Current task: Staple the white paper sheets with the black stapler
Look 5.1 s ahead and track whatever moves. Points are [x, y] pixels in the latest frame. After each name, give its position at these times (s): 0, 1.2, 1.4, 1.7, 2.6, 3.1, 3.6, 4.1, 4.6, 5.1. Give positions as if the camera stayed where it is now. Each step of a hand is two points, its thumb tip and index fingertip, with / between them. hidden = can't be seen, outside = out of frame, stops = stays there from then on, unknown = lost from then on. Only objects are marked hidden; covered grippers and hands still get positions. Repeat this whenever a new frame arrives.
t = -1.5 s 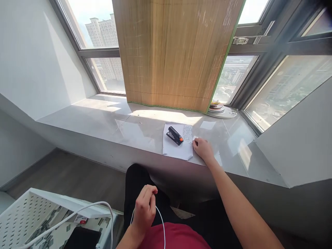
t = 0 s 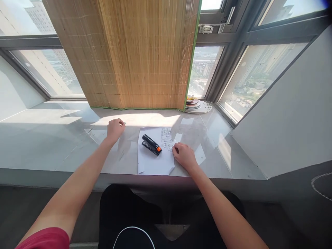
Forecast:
black stapler: [152, 145] [157, 143] [162, 144] [161, 148] [161, 149] [163, 149] [162, 149] [160, 148] [136, 155] [157, 151]
left hand: [122, 125]/[122, 125] [151, 149]/[149, 141] [150, 149]/[150, 140] [147, 148]/[147, 139] [144, 144]/[148, 140] [130, 137]/[140, 136] [129, 137]/[140, 137] [123, 139]/[134, 133] [122, 143]/[131, 133] [124, 142]/[132, 132]
right hand: [174, 147]/[176, 153] [161, 151]/[161, 145] [168, 148]/[165, 144] [168, 150]/[165, 145] [175, 143]/[171, 148] [179, 142]/[175, 152] [176, 143]/[176, 153] [161, 152]/[161, 144] [145, 155]/[135, 154] [159, 152]/[160, 148]

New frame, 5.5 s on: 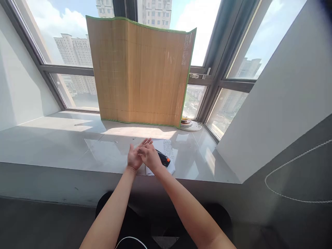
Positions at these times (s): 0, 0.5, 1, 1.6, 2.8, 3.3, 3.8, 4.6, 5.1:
small staple strip: [133, 139] [133, 139] hidden hidden hidden hidden hidden [147, 154] [146, 153]
small staple strip: [154, 148] [178, 141] [182, 139] stops
left hand: [131, 143]/[147, 140] [139, 143]/[141, 143] [138, 143]/[140, 140] [136, 147]/[140, 145] [137, 148]/[138, 148] [138, 148]/[138, 148] [143, 147]/[144, 145] [151, 154]/[153, 152] [151, 155]/[153, 153]
right hand: [142, 154]/[139, 153] [177, 144]/[175, 139] [183, 140]/[181, 140] [188, 150]/[185, 151] [192, 151]/[192, 150] [190, 170]/[189, 170] [185, 173]/[183, 171] [161, 161]/[160, 156] [161, 161]/[160, 156]

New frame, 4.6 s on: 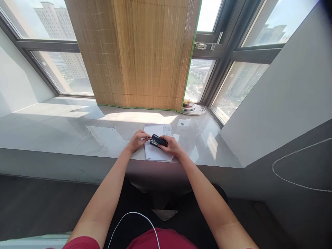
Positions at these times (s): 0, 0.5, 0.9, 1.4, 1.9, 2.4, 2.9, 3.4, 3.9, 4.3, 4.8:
black stapler: [159, 141] [159, 141] [159, 141] [164, 138] [165, 139] [160, 143] [164, 140] [184, 139] [185, 140] [183, 140] [181, 139]
left hand: [149, 138]/[151, 137] [149, 139]/[151, 138] [149, 139]/[151, 136] [150, 139]/[152, 139] [150, 140]/[151, 139] [152, 143]/[151, 137] [153, 143]/[150, 137] [151, 139]/[151, 139] [160, 140]/[161, 134] [164, 142]/[167, 137] [173, 153]/[178, 146]
right hand: [159, 145]/[158, 140] [159, 145]/[158, 141] [159, 145]/[158, 140] [165, 138]/[164, 134] [166, 138]/[165, 134] [161, 144]/[158, 138] [166, 141]/[165, 135] [185, 140]/[183, 135] [186, 140]/[183, 135] [183, 140]/[179, 134] [182, 140]/[177, 134]

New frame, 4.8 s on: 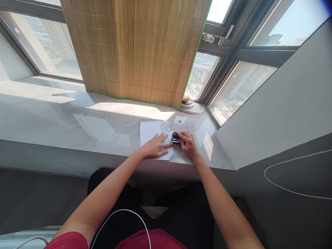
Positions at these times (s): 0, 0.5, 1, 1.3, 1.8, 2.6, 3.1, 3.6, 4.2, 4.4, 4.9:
black stapler: [177, 138] [172, 137] [171, 137] [176, 139] [186, 136] [165, 134] [146, 137] stops
left hand: [168, 152]/[173, 145] [169, 153]/[174, 145] [169, 153]/[174, 145] [168, 153]/[174, 145] [167, 153]/[170, 141] [130, 128]/[131, 124] [115, 128]/[119, 125] [90, 132]/[86, 126] [90, 131]/[86, 127] [89, 131]/[85, 126] [142, 133]/[146, 127]
right hand: [179, 139]/[174, 132] [176, 139]/[171, 131] [176, 140]/[168, 133] [176, 141]/[167, 134] [186, 137]/[184, 129] [162, 138]/[161, 133] [180, 126]/[181, 120] [150, 122]/[155, 116] [127, 120]/[134, 112] [143, 121]/[149, 115] [157, 115]/[160, 111]

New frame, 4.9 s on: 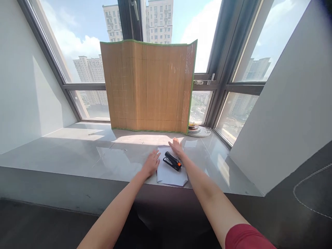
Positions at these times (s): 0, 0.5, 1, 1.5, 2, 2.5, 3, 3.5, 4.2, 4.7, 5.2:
black stapler: [172, 161] [174, 160] [176, 161] [175, 162] [175, 163] [174, 162] [173, 162] [164, 162] [169, 160] [171, 163] [171, 163]
small staple strip: hidden hidden hidden hidden hidden hidden hidden hidden [147, 163] [147, 163] [182, 154]
left hand: [158, 161]/[161, 155] [160, 161]/[160, 155] [157, 162]/[161, 161] [157, 161]/[159, 159] [157, 160]/[160, 158] [156, 157]/[160, 156] [152, 152]/[156, 152] [141, 157]/[149, 151] [141, 157]/[149, 149] [140, 153]/[152, 146] [147, 146]/[148, 147]
right hand: [170, 143]/[172, 139] [171, 163]/[175, 157] [174, 161]/[173, 157] [173, 163]/[171, 157] [183, 156]/[179, 157] [182, 157]/[180, 156] [176, 160]/[176, 157] [167, 164]/[166, 162] [169, 163]/[169, 160] [152, 163]/[148, 162] [183, 156]/[180, 155]

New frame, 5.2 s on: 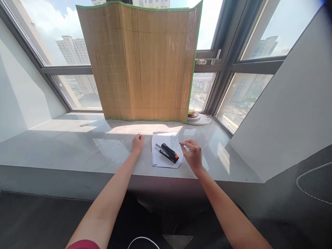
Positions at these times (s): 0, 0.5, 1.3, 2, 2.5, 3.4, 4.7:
black stapler: [169, 153] [169, 153] [169, 153] [167, 151] [168, 151] [169, 151] [176, 149]
small staple strip: [181, 143] [192, 132] [196, 133] stops
small staple strip: [140, 133] hidden hidden [155, 147] [156, 151] hidden hidden
left hand: [143, 136]/[144, 137] [141, 137]/[144, 134] [144, 140]/[144, 141] [156, 149]/[159, 145] [158, 152]/[159, 151] [159, 153]/[160, 152] [159, 153]/[160, 153]
right hand: [182, 145]/[179, 144] [194, 133]/[191, 133] [190, 142]/[186, 139] [168, 158]/[166, 146] [172, 154]/[168, 148] [172, 154]/[168, 148] [177, 150]/[175, 145]

